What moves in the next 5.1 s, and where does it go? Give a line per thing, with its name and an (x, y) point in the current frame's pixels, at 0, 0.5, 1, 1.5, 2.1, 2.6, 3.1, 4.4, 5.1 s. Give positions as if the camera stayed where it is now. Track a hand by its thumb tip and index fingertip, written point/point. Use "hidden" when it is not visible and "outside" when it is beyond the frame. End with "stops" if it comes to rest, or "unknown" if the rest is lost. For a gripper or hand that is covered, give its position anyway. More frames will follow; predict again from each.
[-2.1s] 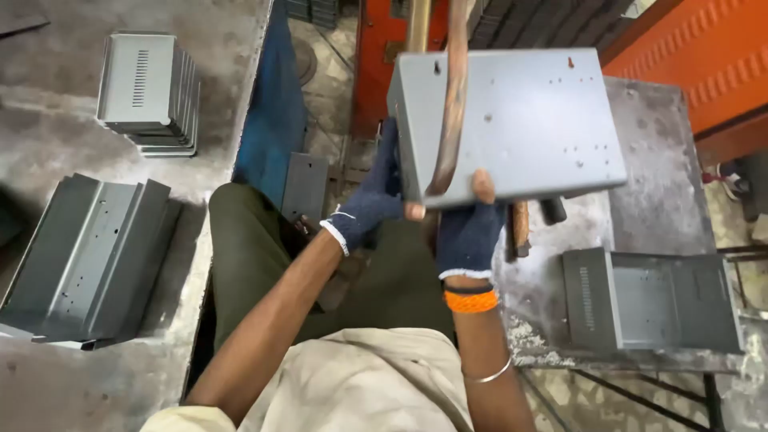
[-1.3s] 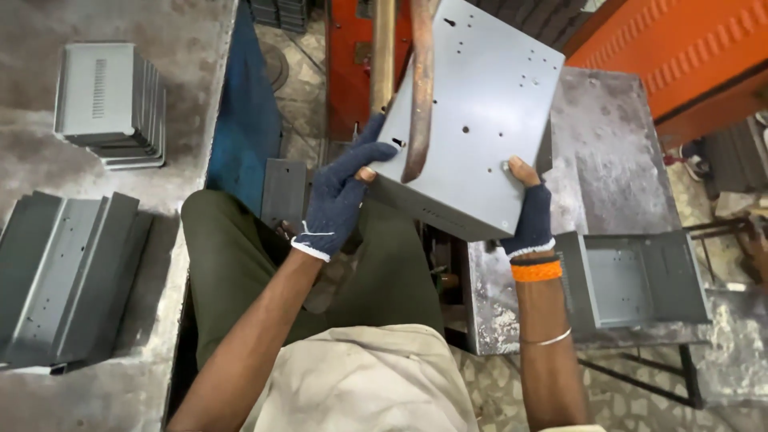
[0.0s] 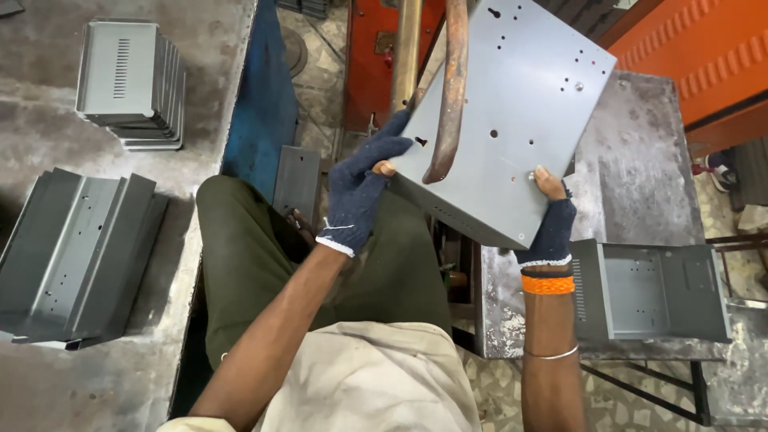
grey sheet-metal chassis: (504, 120) (503, 127) (502, 109) (491, 99) (454, 99) (425, 89) (437, 177) (509, 150) (504, 142)
left hand: (401, 155)/(411, 140) (403, 160)/(409, 153) (410, 155)/(416, 136) (425, 189)/(395, 132) (367, 178)/(353, 135) (333, 155)/(321, 122) (402, 144)/(366, 125) (418, 191)/(404, 126) (396, 157)/(400, 132)
right hand: (543, 174)/(539, 166) (538, 183)/(539, 169) (557, 171)/(540, 150) (548, 137)/(538, 136) (498, 156)/(483, 151) (470, 139)/(477, 119) (490, 172)/(518, 146) (455, 137)/(470, 148) (456, 135)/(470, 141)

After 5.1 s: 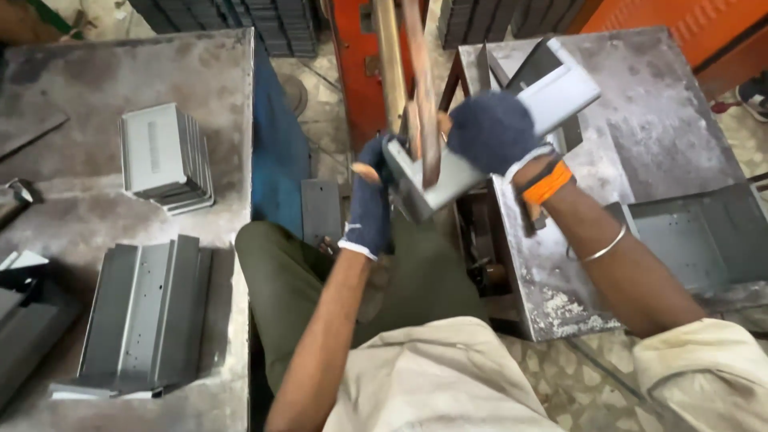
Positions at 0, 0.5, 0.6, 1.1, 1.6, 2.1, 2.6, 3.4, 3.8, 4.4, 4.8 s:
grey sheet-metal chassis: (494, 130) (442, 247) (450, 240) (320, 137) (319, 137) (331, 149) (341, 129) (336, 243) (350, 248) (371, 253) (398, 257)
wooden-handled hammer: (528, 204) (528, 204) (528, 204) (528, 204) (528, 204) (528, 204) (528, 204) (522, 174) (548, 275) (524, 286) (525, 190)
left hand: (396, 166)/(396, 142) (360, 229)/(355, 234) (367, 194)/(357, 232) (403, 139)/(387, 139) (401, 141)/(389, 135) (411, 156)/(399, 150) (420, 127)/(408, 123) (399, 206)/(387, 227) (412, 212)/(400, 232) (428, 222)/(419, 242) (450, 231)/(441, 256)
right hand: (448, 133)/(463, 136) (521, 201)/(512, 226) (526, 191)/(517, 196) (429, 196)/(445, 146) (426, 197)/(439, 145) (440, 197)/(448, 154) (476, 138)/(454, 133) (505, 193)/(530, 173) (549, 252)/(539, 245) (499, 268)/(502, 265) (523, 208)/(525, 182)

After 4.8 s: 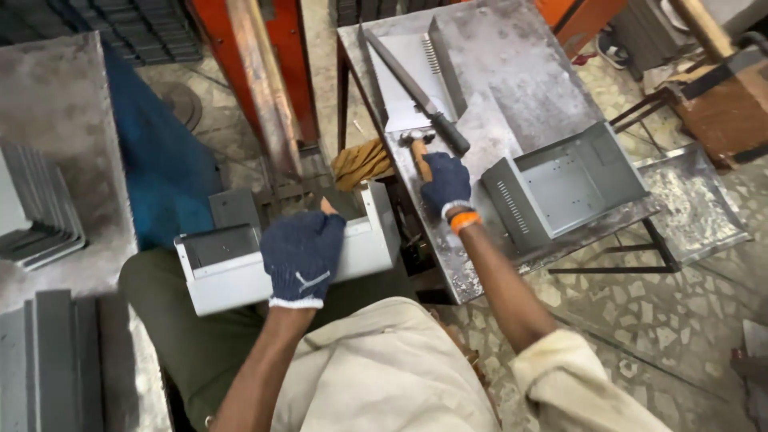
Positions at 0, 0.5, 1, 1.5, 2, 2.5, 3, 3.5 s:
grey sheet-metal chassis: (286, 254) (581, 176) (564, 169) stops
grey sheet-metal chassis: (36, 366) (36, 366) (36, 366) (36, 366) (4, 391) (75, 165) (154, 144) (18, 51)
grey vented end panel: (10, 192) (10, 192) (10, 192) (10, 192) (10, 192) (10, 192) outside (0, 267)
left hand: (334, 216)/(330, 243) (560, 281)/(571, 242) (480, 248)/(468, 249) (188, 231)/(183, 222) (62, 365)/(16, 339) outside (49, 187)/(35, 195) (34, 261)/(46, 227)
right hand: (423, 180)/(420, 154) (736, 143)/(697, 185) (599, 181)/(602, 207) (272, 232)/(287, 233) (113, 325)/(68, 289) (153, 221)/(167, 175) (187, 204)/(216, 170) (98, 177)/(166, 127)

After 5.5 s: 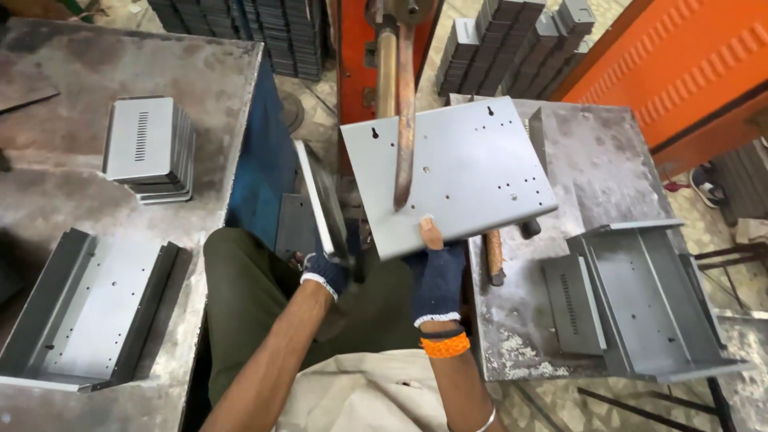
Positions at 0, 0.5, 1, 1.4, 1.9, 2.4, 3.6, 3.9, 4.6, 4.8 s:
grey sheet-metal chassis: (450, 174) (448, 174) (439, 170) (444, 146) (446, 139) (444, 146) (449, 164) (453, 165) (453, 162) (451, 152)
grey vented end panel: (322, 202) (345, 213) (348, 199) (351, 184) (352, 173) (353, 172) (425, 243) (424, 241) (414, 241) (426, 232)
left hand: (368, 256)/(354, 241) (333, 201)/(351, 216) (348, 177)/(358, 184) (392, 253)/(340, 171) (395, 241)/(341, 157) (399, 240)/(346, 156) (365, 198)/(382, 189) (367, 198)/(381, 185) (364, 203)/(381, 194) (374, 200)/(382, 179)
right hand: (422, 209)/(436, 210) (426, 226)/(431, 210) (415, 218)/(416, 200) (436, 191)/(441, 187) (438, 187)/(439, 185) (438, 185)/(437, 185) (499, 203)/(497, 195) (500, 203)/(499, 194) (497, 201)/(500, 192) (503, 180)/(502, 172)

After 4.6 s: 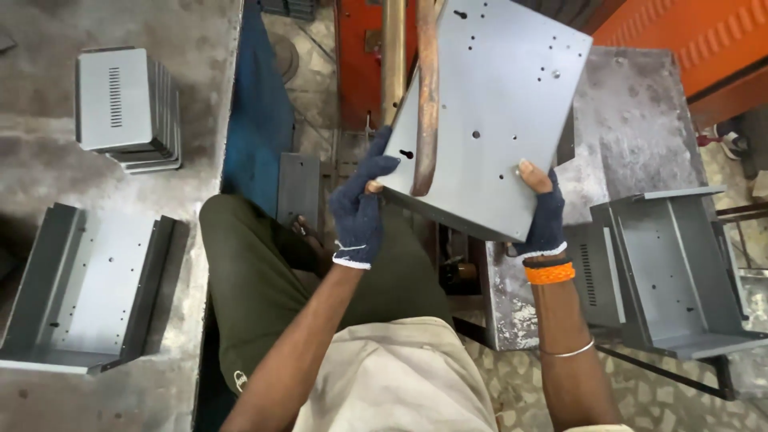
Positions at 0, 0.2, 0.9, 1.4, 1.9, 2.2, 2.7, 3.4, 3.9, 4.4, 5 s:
grey sheet-metal chassis: (482, 122) (481, 107) (437, 100) (393, 93) (463, 104) (483, 118) (453, 170) (502, 160) (495, 141) (498, 155) (313, 136)
grey vented end panel: (444, 221) (458, 207) (421, 207) (380, 200) (453, 210) (474, 220) (389, 180) (395, 183) (389, 175) (387, 185) (425, 207)
left hand: (383, 175)/(401, 162) (394, 171)/(403, 145) (351, 180)/(348, 142) (305, 176)/(302, 148) (395, 199)/(374, 152) (426, 202)/(389, 156) (415, 154)/(389, 115) (412, 197)/(398, 134) (405, 176)/(392, 115) (346, 152)/(388, 124) (382, 148)/(361, 154)
right hand: (526, 167)/(528, 155) (535, 141)/(532, 131) (494, 136)/(483, 133) (452, 127)/(446, 119) (521, 153)/(509, 143) (547, 162)/(530, 154) (448, 132)/(457, 148) (458, 139)/(479, 161) (447, 124)/(464, 139) (454, 138)/(477, 162) (435, 211)/(444, 152)

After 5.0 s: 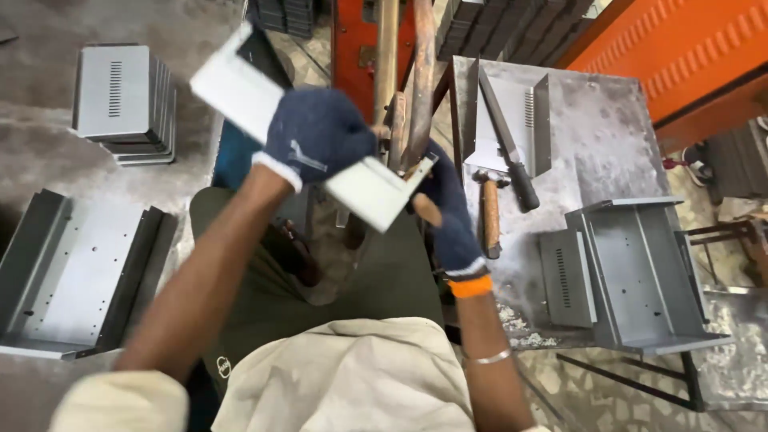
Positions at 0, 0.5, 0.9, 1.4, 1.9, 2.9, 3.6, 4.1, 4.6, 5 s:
grey sheet-metal chassis: (306, 132) (297, 125) (301, 135) (322, 125) (333, 166) (580, 225) stops
grey sheet-metal chassis: (74, 276) (74, 276) (74, 276) (74, 276) (74, 276) hidden (234, 165) (262, 123) (250, 103) (465, 64)
grey vented end panel: (113, 90) (113, 90) (113, 90) (113, 90) (113, 90) (113, 90) (113, 90) (85, 39) (53, 154) (160, 187)
left hand: (372, 137)/(352, 143) (364, 119)/(354, 113) (369, 130)/(358, 126) (389, 115)/(373, 114) (403, 156)/(386, 166) (173, 195)/(169, 186) (109, 102)/(102, 77) (111, 68)/(119, 82) (35, 198)/(77, 175) (152, 191)/(200, 164)
right hand: (419, 192)/(429, 141) (401, 189)/(418, 140) (403, 192)/(419, 148) (431, 160)/(438, 139) (478, 169)/(460, 161) (612, 253)/(634, 248) (279, 214)/(281, 167) (272, 174)/(307, 151) (242, 168)/(301, 131) (561, 131)/(575, 122)

